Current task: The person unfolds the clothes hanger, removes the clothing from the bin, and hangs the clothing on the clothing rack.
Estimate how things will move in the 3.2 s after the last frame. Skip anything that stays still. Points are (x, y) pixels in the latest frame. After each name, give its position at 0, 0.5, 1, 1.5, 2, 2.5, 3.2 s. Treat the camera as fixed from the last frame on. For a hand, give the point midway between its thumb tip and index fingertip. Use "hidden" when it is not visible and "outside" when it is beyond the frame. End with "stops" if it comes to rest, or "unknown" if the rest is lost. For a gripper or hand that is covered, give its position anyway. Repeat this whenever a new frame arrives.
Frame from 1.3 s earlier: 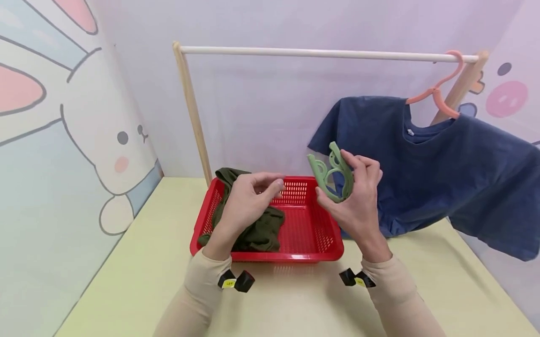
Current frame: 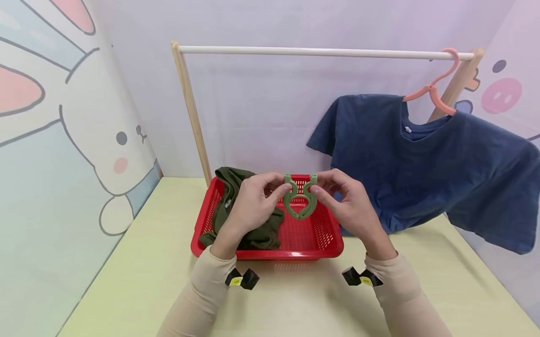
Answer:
green folding hanger: (300, 208) (301, 213) (295, 200) (290, 194) (287, 191) (291, 193) hidden
left hand: (292, 189) (288, 187) (269, 174) (262, 167) (258, 163) (262, 166) unknown
right hand: (314, 188) (319, 189) (334, 181) (337, 184) (334, 193) (328, 202) unknown

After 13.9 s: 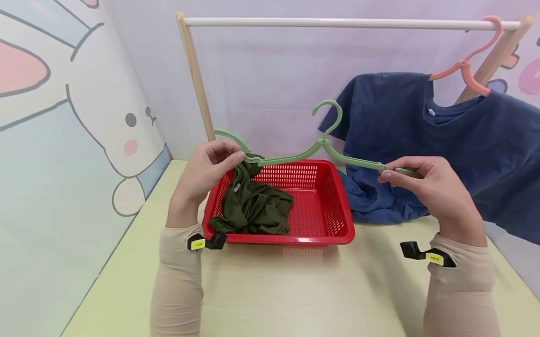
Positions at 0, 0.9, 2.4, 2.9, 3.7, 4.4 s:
green folding hanger: (324, 141) (328, 141) (323, 138) (340, 161) (343, 172) hidden
left hand: (241, 156) (245, 179) (249, 167) (266, 174) (272, 180) unknown
right hand: (387, 174) (393, 174) (398, 158) (371, 159) (348, 176) unknown

